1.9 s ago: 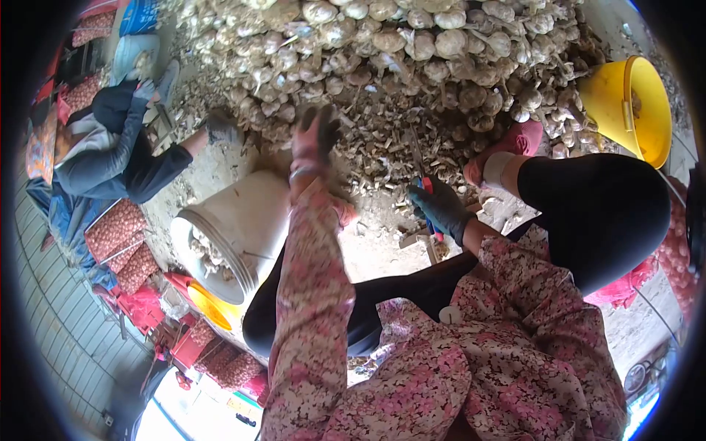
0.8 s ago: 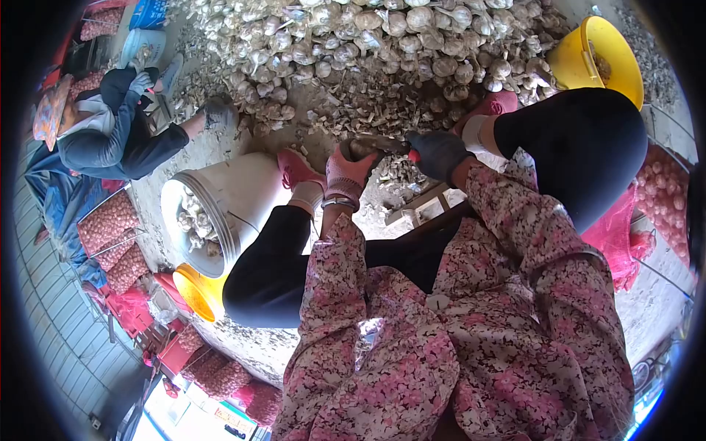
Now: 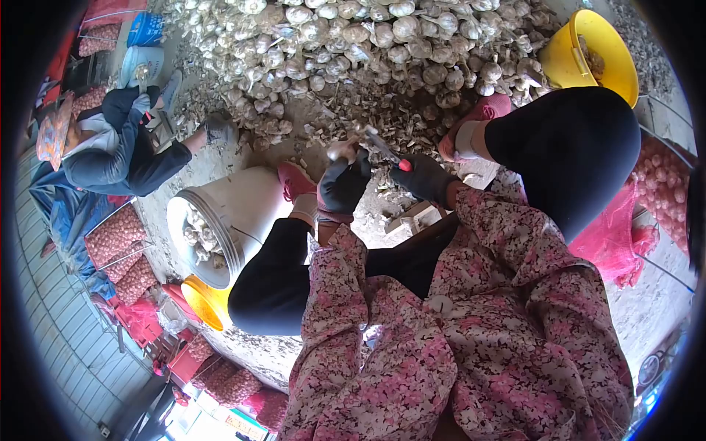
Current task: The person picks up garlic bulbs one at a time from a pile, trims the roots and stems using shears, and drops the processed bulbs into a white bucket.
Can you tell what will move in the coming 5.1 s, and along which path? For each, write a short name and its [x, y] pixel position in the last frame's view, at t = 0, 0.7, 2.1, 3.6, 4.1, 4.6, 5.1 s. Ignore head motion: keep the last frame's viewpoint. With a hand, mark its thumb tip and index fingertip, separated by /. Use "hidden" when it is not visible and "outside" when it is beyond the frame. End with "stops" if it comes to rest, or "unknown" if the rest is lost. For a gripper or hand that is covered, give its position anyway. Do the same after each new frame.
red and blue handled shears: [395, 159] [409, 134] [397, 155] [378, 132] [397, 168] [388, 173] [398, 142]
garlic bulb: [343, 152] [340, 83] hidden hidden hidden hidden hidden
garlic bulb: hidden hidden hidden [345, 126] [358, 167] [336, 152] [321, 127]
left hand: [333, 154]/[347, 140] [339, 69]/[344, 75] [238, 213]/[234, 195] [355, 131]/[337, 116] [374, 171]/[359, 162] [336, 161]/[340, 152] [305, 115]/[315, 113]
right hand: [390, 175]/[396, 177] [393, 140]/[398, 148] [394, 170]/[403, 157] [387, 148]/[391, 111] [409, 174]/[410, 162] [378, 188]/[386, 174] [382, 151]/[390, 159]

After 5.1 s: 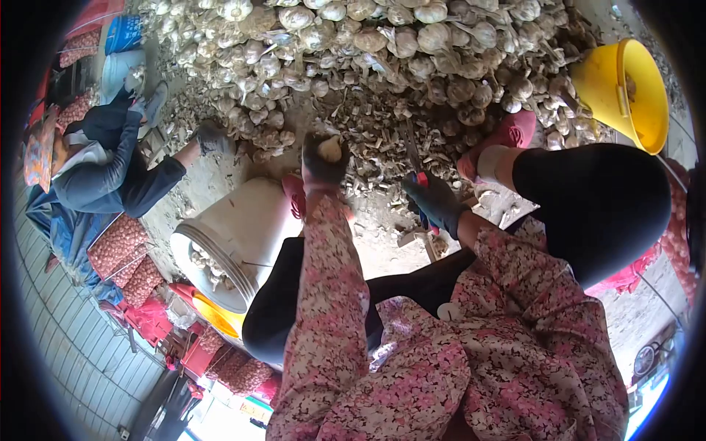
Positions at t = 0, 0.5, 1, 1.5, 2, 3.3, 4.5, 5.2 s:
red and blue handled shears: [419, 172] [413, 169] [399, 197] [410, 199] [413, 166] [402, 190] [392, 187] [390, 219]
garlic bulb: [330, 149] [326, 107] [379, 205] [282, 248] hidden hidden hidden hidden
garlic bulb: hidden hidden [361, 180] [265, 236] hidden hidden hidden hidden
garlic bulb: hidden hidden hidden hidden hidden [308, 197] [340, 176] [332, 209]
left hand: [312, 138]/[322, 131] [330, 95]/[326, 87] [350, 184]/[369, 176] [264, 239]/[260, 226] [285, 169]/[274, 152] [301, 201]/[308, 190] [344, 191]/[341, 174] [337, 218]/[324, 198]
right hand: [402, 184]/[410, 190] [401, 180]/[411, 174] [397, 218]/[409, 195] [401, 215]/[410, 211] [398, 172]/[398, 179] [391, 212]/[394, 210] [408, 205]/[414, 162] [391, 237]/[401, 222]

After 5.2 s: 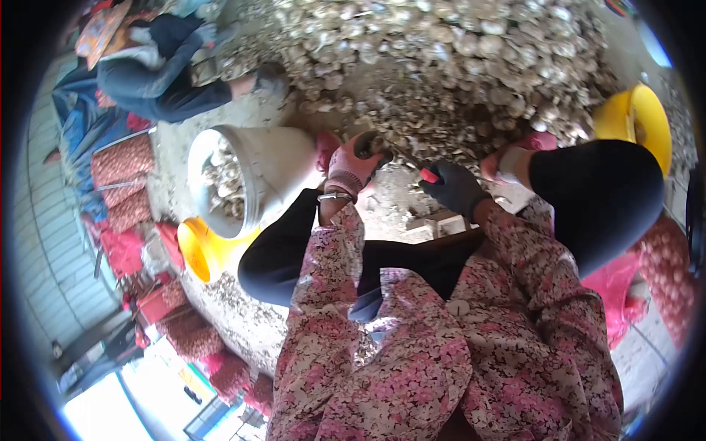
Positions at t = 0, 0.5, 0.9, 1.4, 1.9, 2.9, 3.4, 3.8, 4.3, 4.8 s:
red and blue handled shears: [421, 171] [397, 174] [412, 154] [428, 145] [418, 134] [423, 140] [423, 131] [426, 129] [415, 154] [410, 165]
garlic bulb: [373, 146] [356, 158] hidden hidden hidden hidden hidden hidden hidden hidden
garlic bulb: hidden hidden hidden hidden [378, 112] [331, 132] [339, 113] [369, 127] hidden hidden
garlic bulb: hidden hidden hidden hidden hidden hidden hidden [360, 104] [376, 139] [339, 145]
left hand: [375, 154]/[368, 135] [350, 165]/[340, 148] [228, 156]/[199, 141] [349, 110]/[336, 95] [382, 122]/[376, 104] [323, 123]/[330, 121] [322, 103]/[333, 98] [344, 108]/[365, 93] [381, 145]/[373, 131] [346, 153]/[325, 141]
right hand: [418, 187]/[430, 179] [395, 191]/[403, 179] [396, 165]/[403, 173] [417, 155]/[425, 143] [429, 149]/[439, 121] [414, 150]/[424, 142] [416, 144]/[427, 133] [429, 152]/[443, 115] [429, 175]/[441, 129] [407, 179]/[417, 170]

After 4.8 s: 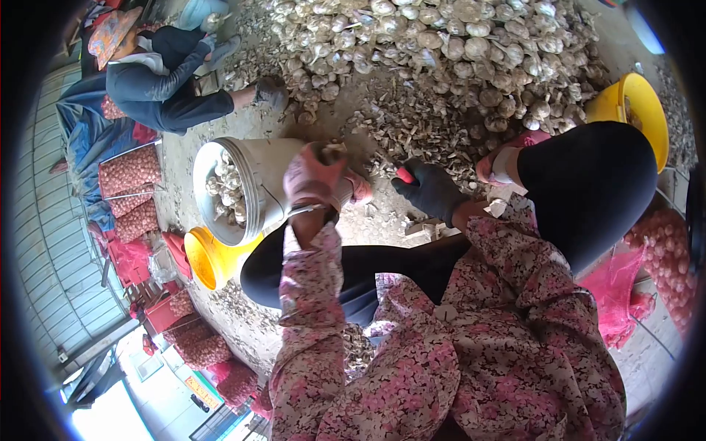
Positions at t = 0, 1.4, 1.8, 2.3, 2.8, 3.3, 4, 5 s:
red and blue handled shears: [399, 170] [411, 142] [423, 160] [414, 159] [419, 165] [428, 171] [430, 155] [420, 139]
purple-tinged garlic bulb: hidden [342, 111] [377, 134] [375, 150] [383, 150] [389, 162] hidden [380, 146]
left hand: [338, 160]/[318, 150] [325, 115]/[337, 103] [366, 128]/[381, 117] [391, 154]/[370, 131] [398, 160]/[375, 132] [401, 170]/[387, 152] [334, 99]/[338, 104] [357, 128]/[381, 115]
right hand: [397, 183]/[407, 174] [403, 158]/[412, 149] [419, 175]/[424, 167] [421, 176]/[429, 141] [427, 184]/[435, 153] [437, 184]/[442, 171] [421, 163]/[429, 168] [422, 153]/[430, 123]

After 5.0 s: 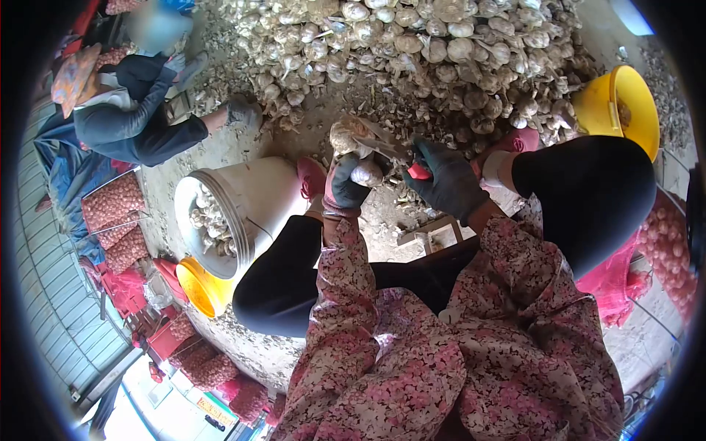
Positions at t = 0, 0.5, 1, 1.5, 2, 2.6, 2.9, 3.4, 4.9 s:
red and blue handled shears: [408, 160] [411, 181] [408, 171] [413, 159] [398, 147] [405, 173] [417, 154] [420, 146] [417, 174]
purple-tinged garlic bulb: [366, 173] [370, 200] [221, 244] hidden hidden hidden hidden hidden hidden
garlic bulb: [347, 137] [362, 171] [212, 221] hidden hidden hidden hidden hidden hidden
garlic bulb: hidden hidden hidden [283, 105] [320, 127] [366, 155] [354, 147] hidden [373, 189]
left hand: [340, 157]/[364, 138] [349, 176]/[366, 168] [192, 222]/[174, 210] [293, 108]/[271, 105] [331, 135]/[325, 124] [352, 168]/[364, 148] [331, 148]/[351, 135] [332, 96]/[310, 87] [353, 165]/[358, 153]
right hand: [411, 175]/[418, 141] [415, 193]/[418, 183] [396, 183]/[402, 188] [399, 168]/[409, 174] [399, 162]/[408, 145] [397, 192]/[401, 177] [402, 170]/[408, 180] [407, 152]/[413, 159] [408, 188]/[416, 185]

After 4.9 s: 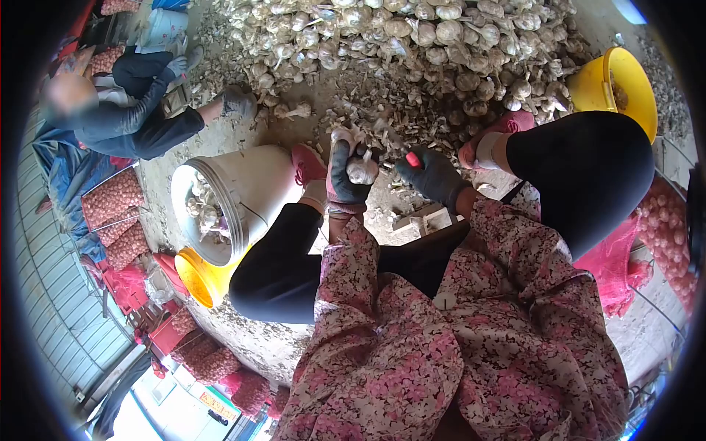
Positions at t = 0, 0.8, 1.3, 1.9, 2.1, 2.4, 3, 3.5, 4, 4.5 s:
red and blue handled shears: [407, 153] [403, 172] [400, 160] [396, 155] [401, 149] [399, 142] [404, 148] [407, 162] [409, 168] [411, 146]
garlic bulb: [346, 138] [364, 164] [328, 161] hidden hidden hidden hidden hidden hidden hidden
garlic bulb: [302, 110] [302, 110] [302, 110] [302, 110] [305, 110] [309, 113] [360, 134] [369, 155] [340, 147] [332, 143]
left hand: [342, 145]/[347, 133] [372, 170]/[359, 155] [334, 174]/[314, 149] [270, 122]/[260, 113] [308, 111]/[295, 103] [317, 115]/[313, 110] [370, 146]/[361, 125] [384, 161]/[365, 145] [325, 144]/[338, 135] [316, 142]/[328, 131]
right hand: [398, 167]/[406, 165] [412, 190]/[414, 162] [405, 172]/[413, 164] [392, 167]/[397, 156] [395, 160]/[403, 151] [392, 153]/[401, 143] [410, 167]/[415, 132] [416, 173]/[421, 159] [402, 182]/[409, 167] [398, 156]/[405, 167]

